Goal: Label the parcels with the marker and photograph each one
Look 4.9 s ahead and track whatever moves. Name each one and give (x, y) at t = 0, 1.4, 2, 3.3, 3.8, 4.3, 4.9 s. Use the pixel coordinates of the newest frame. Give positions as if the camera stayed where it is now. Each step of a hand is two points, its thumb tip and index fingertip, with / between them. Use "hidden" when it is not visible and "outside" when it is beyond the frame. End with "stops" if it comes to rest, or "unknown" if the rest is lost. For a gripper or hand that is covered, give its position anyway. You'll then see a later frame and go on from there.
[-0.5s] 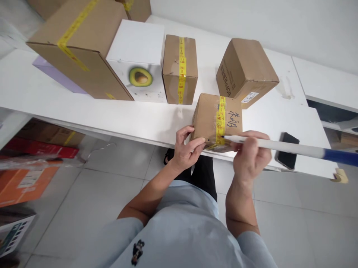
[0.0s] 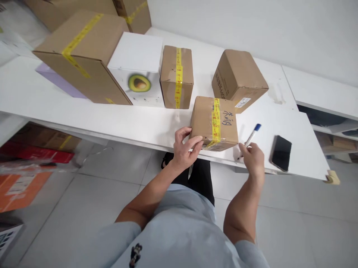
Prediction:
black smartphone: (281, 153) (288, 150) (264, 169) (217, 157) (215, 155) (218, 154) (248, 148)
right hand: (240, 143)/(242, 147) (283, 153)/(289, 158) (249, 190)/(242, 154) (199, 166)/(225, 144) (198, 165)/(223, 144) (200, 166)/(226, 143) (238, 154)/(261, 148)

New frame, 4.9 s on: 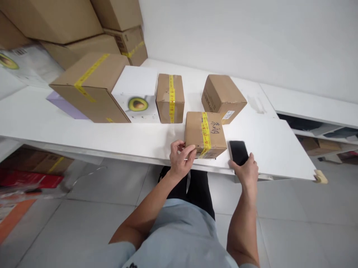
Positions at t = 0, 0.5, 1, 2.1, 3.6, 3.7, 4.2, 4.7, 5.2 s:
small cardboard box with yellow tape and handwriting: (205, 134) (207, 132) (266, 121) (256, 107) stops
white marker with blue cap: hidden hidden (216, 129) (216, 129) (225, 137) (229, 140) (239, 141) (236, 137) (231, 150)
long cardboard box with yellow tape: (170, 98) (170, 98) (170, 98) (172, 93) (185, 110) (187, 120) (196, 133) (196, 133) (194, 136)
left hand: (193, 150)/(194, 145) (193, 151)/(183, 134) (235, 147)/(237, 122) (183, 108)/(177, 98) (188, 125)/(176, 110) (185, 138)/(172, 118) (161, 138)/(164, 130) (173, 138)/(168, 132) (161, 145)/(164, 144)
right hand: (231, 160)/(252, 153) (217, 158)/(221, 145) (258, 148)/(272, 135) (260, 121)/(261, 119) (221, 146)/(223, 140) (222, 148)/(223, 145) (235, 138)/(224, 139) (224, 140)/(222, 136) (225, 148)/(218, 151)

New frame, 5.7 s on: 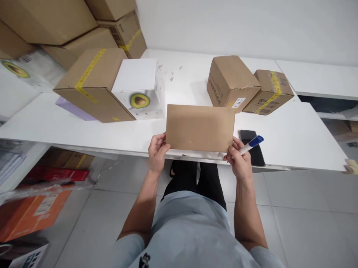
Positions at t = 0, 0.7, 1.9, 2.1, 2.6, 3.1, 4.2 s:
white marker with blue cap: (247, 148) (249, 150) (242, 149) (230, 158) (250, 146) (284, 157) (259, 136)
long cardboard box with yellow tape: (200, 129) (205, 133) (197, 132) (187, 132) (191, 128) (195, 125) (195, 122)
left hand: (169, 144)/(166, 137) (167, 147)/(170, 143) (183, 140)/(190, 129) (205, 146)/(208, 139) (213, 158)/(215, 141) (204, 152)/(214, 144) (200, 150)/(210, 146)
right hand: (229, 147)/(229, 137) (244, 145)/(233, 148) (228, 148)/(228, 138) (214, 158)/(217, 143) (224, 143)/(224, 135) (279, 142)/(255, 142) (225, 140)/(222, 140)

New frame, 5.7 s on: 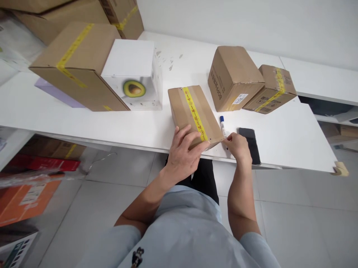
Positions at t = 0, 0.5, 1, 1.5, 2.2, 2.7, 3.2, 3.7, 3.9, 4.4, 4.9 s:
white marker with blue cap: (224, 131) (235, 131) stops
black smartphone: (250, 145) (248, 144) (255, 141) (227, 150) (226, 150) (223, 147) (219, 146) (218, 143) (220, 142) (256, 140) (241, 136)
long cardboard box with yellow tape: (195, 117) (195, 118) (196, 118) (196, 113) (195, 108) (196, 108) (195, 108) (194, 107) (194, 107) (199, 111) (197, 111)
left hand: (197, 147)/(208, 143) (197, 147)/(208, 143) (197, 147)/(209, 143) (200, 140)/(208, 134) (198, 141)/(204, 136) (201, 142)/(207, 135) (200, 142)/(205, 136) (198, 141)/(206, 131) (197, 139)/(205, 133) stops
right hand: (221, 138)/(227, 143) (238, 145)/(255, 147) (243, 144)/(257, 142) (207, 163)/(232, 143) (202, 159)/(230, 142) (202, 157)/(230, 139) (201, 157)/(228, 139) (202, 154)/(227, 137) (205, 152)/(228, 137) (243, 143)/(262, 142) (231, 138)/(248, 133)

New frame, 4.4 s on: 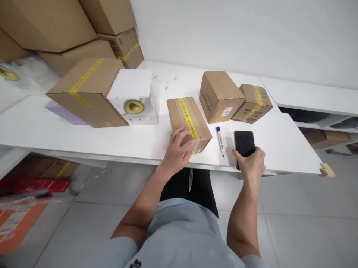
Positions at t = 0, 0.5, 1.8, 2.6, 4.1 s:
black smartphone: (244, 147) (232, 144) (236, 150) stops
long cardboard box with yellow tape: (189, 123) (187, 123) (278, 112) (260, 104) (260, 104)
white box with avocado picture: (134, 96) (134, 96) (133, 93) (148, 111) (189, 142)
left hand: (190, 146)/(199, 141) (189, 146)/(198, 141) (154, 103)/(135, 92) (161, 127)/(147, 115) unknown
right hand: (234, 150)/(250, 148) (223, 146)/(238, 141) (259, 122)/(296, 116) (252, 120)/(264, 117) (223, 143)/(216, 142)

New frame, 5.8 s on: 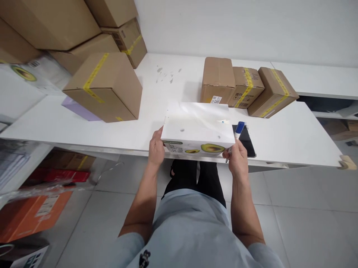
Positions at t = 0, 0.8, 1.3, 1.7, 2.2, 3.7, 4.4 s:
white marker with blue cap: (237, 135) (230, 142) (226, 144) (220, 146) (270, 144) (262, 132) (217, 128)
white box with avocado picture: (198, 130) (197, 128) (196, 126) (197, 126) (172, 125) stops
left hand: (160, 132)/(167, 125) (169, 134)/(171, 125) (168, 134)/(173, 125) (183, 136)/(184, 127) (206, 147)/(200, 132) (203, 144)/(202, 134) (214, 143)/(204, 128)
right hand: (233, 138)/(226, 141) (221, 145)/(225, 130) (218, 144)/(222, 130) (216, 146)/(218, 129) (257, 131)/(238, 133) (225, 123)/(223, 122) (218, 134)/(213, 127)

